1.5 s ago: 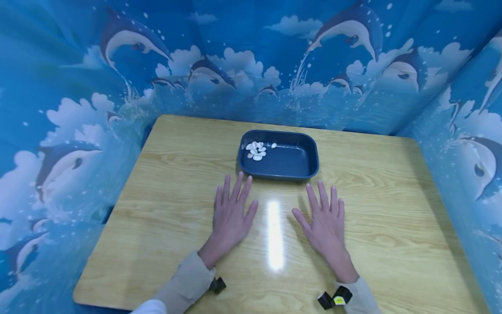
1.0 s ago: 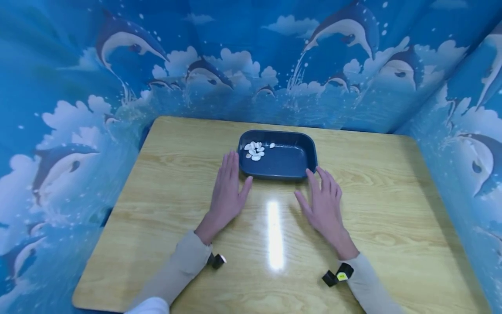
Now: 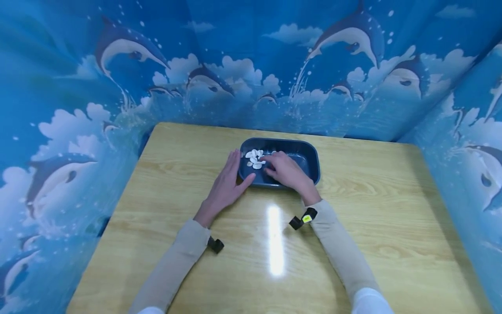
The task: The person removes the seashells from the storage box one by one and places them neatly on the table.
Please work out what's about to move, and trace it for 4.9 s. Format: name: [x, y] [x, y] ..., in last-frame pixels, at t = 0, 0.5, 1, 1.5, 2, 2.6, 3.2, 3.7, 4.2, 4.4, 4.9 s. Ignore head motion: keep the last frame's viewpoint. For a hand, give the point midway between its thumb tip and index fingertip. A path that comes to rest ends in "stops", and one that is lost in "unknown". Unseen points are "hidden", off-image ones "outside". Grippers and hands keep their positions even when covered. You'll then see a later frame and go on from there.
white seashell: [257, 166] [257, 166] [259, 169] [258, 170] [259, 171] [259, 172] [259, 173] [260, 173] [263, 172] [263, 172] [260, 194]
right hand: [261, 165] [257, 167] [258, 170] [260, 169] [259, 171] [257, 172] [258, 173] [259, 174] [262, 172] [263, 173] [261, 195]

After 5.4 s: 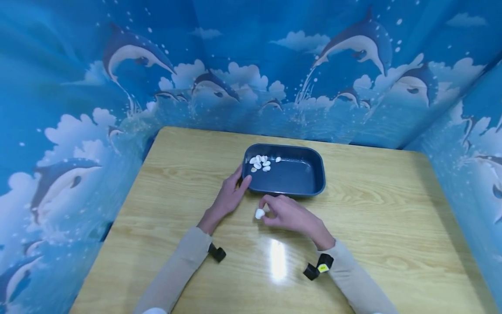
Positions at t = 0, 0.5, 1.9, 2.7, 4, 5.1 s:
right hand: [260, 215] [259, 216] [259, 215] [276, 182] [267, 171] [267, 178]

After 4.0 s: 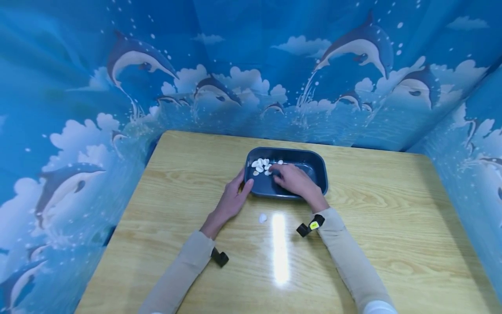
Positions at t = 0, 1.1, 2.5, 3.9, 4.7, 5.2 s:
white seashell: [267, 173] [271, 180] [277, 183] [281, 195] [276, 220] [275, 219]
right hand: [269, 174] [269, 181] [276, 183] [281, 197] [275, 221] [275, 220]

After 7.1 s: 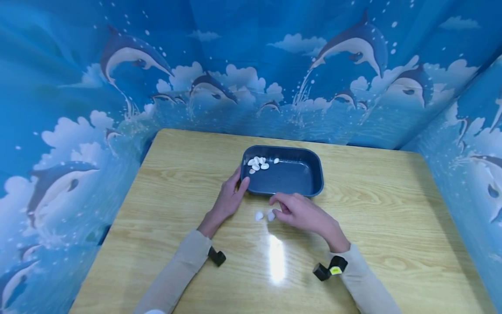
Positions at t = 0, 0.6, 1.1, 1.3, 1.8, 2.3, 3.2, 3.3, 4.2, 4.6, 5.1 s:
white seashell: [264, 167] [264, 167] [265, 165] [264, 167] [264, 173] [267, 172] [266, 175] [265, 178] [262, 181] [264, 181] [267, 181]
right hand: [270, 209] [270, 173] [265, 170] [263, 170] [263, 173] [267, 175] [267, 175] [267, 177] [259, 179] [264, 178] [264, 181]

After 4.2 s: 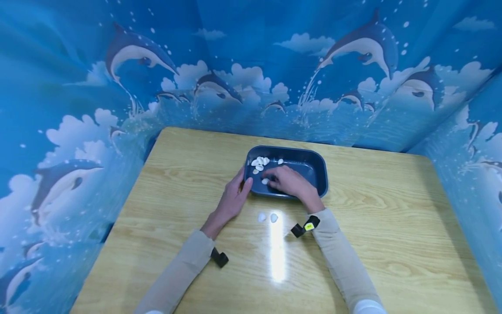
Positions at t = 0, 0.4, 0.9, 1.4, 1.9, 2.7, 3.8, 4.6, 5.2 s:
white seashell: [265, 181] [268, 182] [271, 182] [272, 183] [273, 183] [273, 184] [283, 188] [288, 216] [285, 221]
right hand: [263, 180] [267, 179] [268, 182] [270, 183] [271, 185] [271, 185] [283, 190] [289, 217] [286, 222]

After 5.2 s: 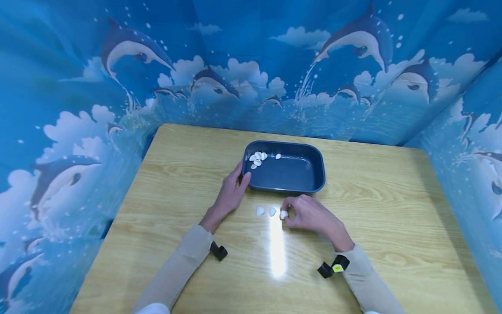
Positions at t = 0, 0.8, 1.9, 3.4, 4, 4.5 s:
right hand: [284, 216] [283, 215] [280, 187] [258, 162] [255, 170] [258, 172]

